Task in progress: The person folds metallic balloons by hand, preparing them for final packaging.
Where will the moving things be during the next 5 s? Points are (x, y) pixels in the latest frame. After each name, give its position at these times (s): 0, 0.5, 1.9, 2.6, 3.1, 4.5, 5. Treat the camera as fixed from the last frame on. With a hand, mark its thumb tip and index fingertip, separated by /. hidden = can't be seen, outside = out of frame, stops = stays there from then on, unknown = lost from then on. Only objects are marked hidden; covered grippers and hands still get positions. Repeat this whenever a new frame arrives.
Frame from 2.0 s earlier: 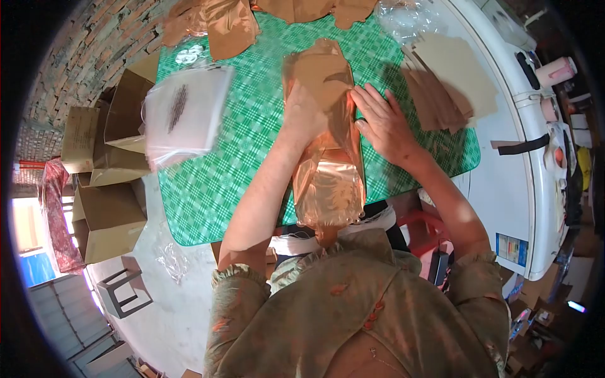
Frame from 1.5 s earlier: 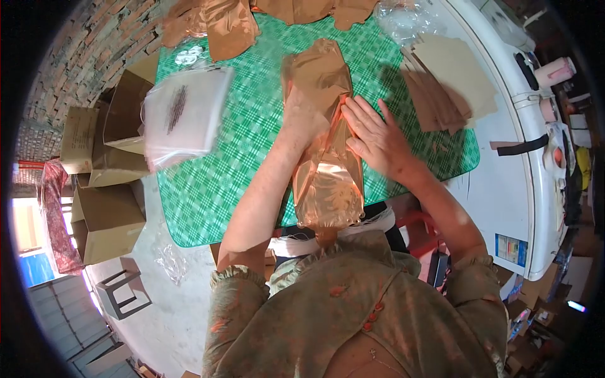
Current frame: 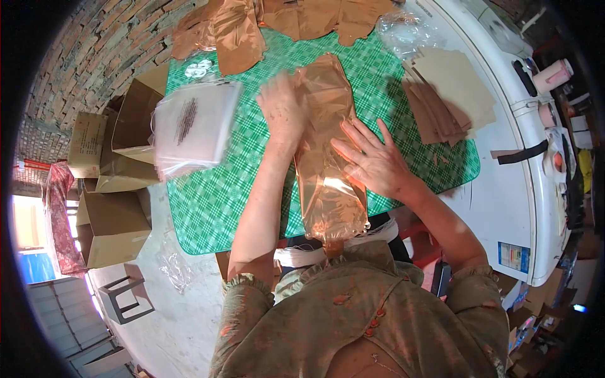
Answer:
copper foil balloon: (328, 149) (328, 152) (330, 157) (330, 150) (329, 152) (326, 166) (328, 165)
left hand: (300, 89)/(290, 73) (350, 113)/(347, 90) (332, 110)/(330, 87) (333, 111)/(329, 87) (347, 128)/(334, 100) (339, 142)/(332, 114) (339, 142)/(332, 113)
right hand: (349, 168)/(338, 140) (347, 169)/(335, 141) (374, 235)/(364, 209) (349, 103)/(340, 84) (346, 101)/(338, 85) (342, 217)/(339, 192) (348, 263)/(336, 228)

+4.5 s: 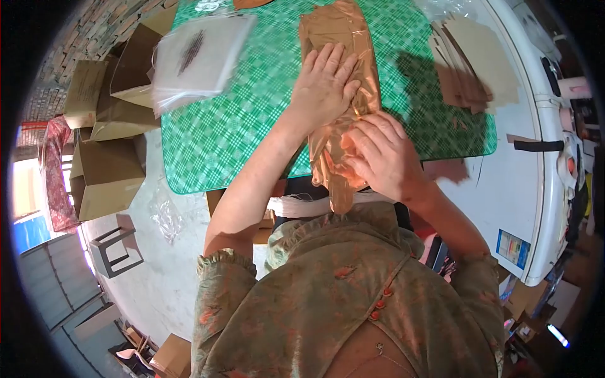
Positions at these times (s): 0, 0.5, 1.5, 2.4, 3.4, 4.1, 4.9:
copper foil balloon: (340, 104) (343, 103) (343, 97) (343, 114) (333, 40) (329, 47) (325, 53)
left hand: (357, 83)/(353, 53) (357, 82)/(353, 53) (355, 82)/(352, 55) (348, 98)/(345, 69) (305, 71)/(318, 71) (315, 104)/(305, 95) (305, 84)/(296, 91)
right hand: (353, 161)/(354, 131) (352, 215)/(344, 172) (371, 110)/(358, 91) (355, 147)/(345, 126) (345, 52)/(336, 53) (340, 55)/(342, 64) (332, 54)/(339, 66)

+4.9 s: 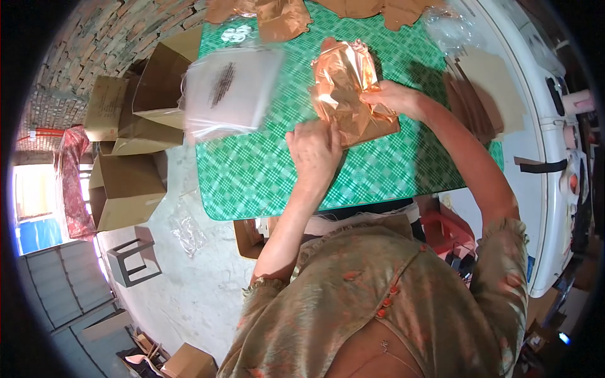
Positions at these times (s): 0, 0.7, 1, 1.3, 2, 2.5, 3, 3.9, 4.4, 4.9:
left hand: (336, 126)/(327, 132) (335, 131)/(327, 134) (352, 125)/(342, 95) (362, 131)/(352, 97) (360, 127)/(355, 98) (359, 127)/(356, 99) (359, 127)/(358, 98) (355, 127)/(351, 97) (365, 100)/(351, 73) (368, 117)/(352, 84)
right hand: (358, 96)/(363, 104) (359, 99)/(362, 107) (360, 97)/(365, 102) (355, 98)/(358, 105) (393, 123)/(398, 118) (393, 121)/(401, 124) (368, 135)/(367, 99) (364, 124)/(360, 90) stops

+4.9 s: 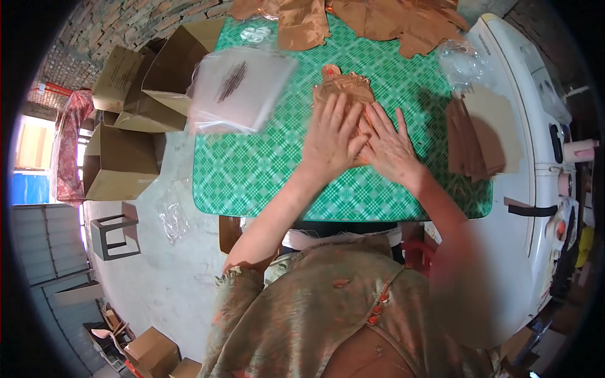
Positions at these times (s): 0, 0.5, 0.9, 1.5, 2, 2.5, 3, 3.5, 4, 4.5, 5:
copper foil balloon: (348, 119) (351, 118) (352, 119) (353, 163) (351, 178) (340, 184) (339, 187) (341, 190) (341, 185) (341, 173) (338, 171)
left hand: (365, 138)/(356, 104) (364, 146)/(355, 112) (364, 147)/(352, 108) (338, 168)/(325, 115) (334, 216)/(349, 190) (321, 214)/(339, 195) (318, 209)/(340, 194) (317, 213)/(326, 197) (314, 211)/(323, 197) (319, 201)/(313, 194) (315, 190)/(310, 187)
right hand: (362, 144)/(361, 115) (361, 99)/(368, 80) (358, 96)/(365, 92) (383, 166)/(389, 155) (379, 219)/(373, 203) (344, 241)/(332, 224) (365, 219)/(355, 202) (370, 219)/(361, 206) (374, 214)/(368, 203) (369, 197)/(375, 198) (365, 189)/(373, 192)

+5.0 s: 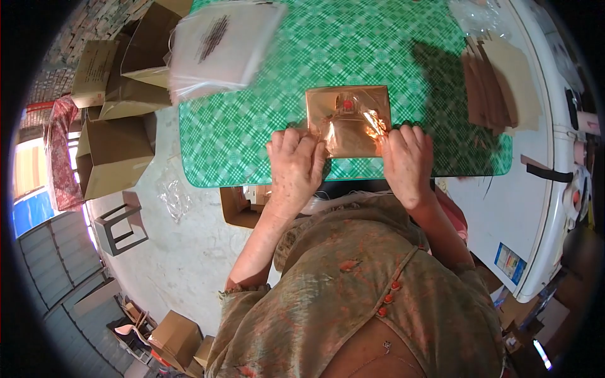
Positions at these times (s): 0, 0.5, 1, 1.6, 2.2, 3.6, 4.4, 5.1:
copper foil balloon: (348, 122) (347, 122) (349, 118) (351, 117) (351, 115) (362, 117) (358, 144) (359, 143)
left hand: (323, 145)/(316, 143) (322, 148)/(318, 141) (372, 172)/(366, 124) (371, 169)/(357, 119) (352, 138)/(344, 92) (364, 127)/(360, 88) (361, 156)/(364, 117) (363, 156)/(364, 120)
right hand: (381, 141)/(389, 145) (377, 135)/(388, 141) (377, 134)/(389, 140) (366, 158)/(381, 122) (348, 178)/(363, 122) (376, 141)/(384, 98) (491, 80)/(501, 74) (541, 286)/(539, 277)

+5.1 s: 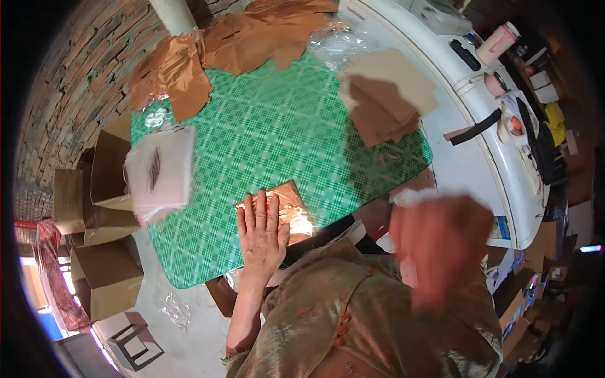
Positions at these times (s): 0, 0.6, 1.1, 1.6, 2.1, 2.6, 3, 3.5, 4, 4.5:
cardboard backing card: (392, 90) (393, 87) (327, 104) (323, 53) (379, 85) (343, 71) (260, 133) (267, 143) stops
white ribbon coil: hidden hidden hidden hidden hidden hidden hidden hidden (187, 95) (255, 140)
right hand: (425, 255)/(410, 251) (396, 121)/(399, 117) (339, 151)/(341, 151) (380, 45)/(387, 48) (384, 113)/(386, 110) (343, 116)/(348, 116) (233, 179)/(240, 163) (162, 110)/(161, 107) (191, 94)/(193, 93) (280, 138)/(271, 126)

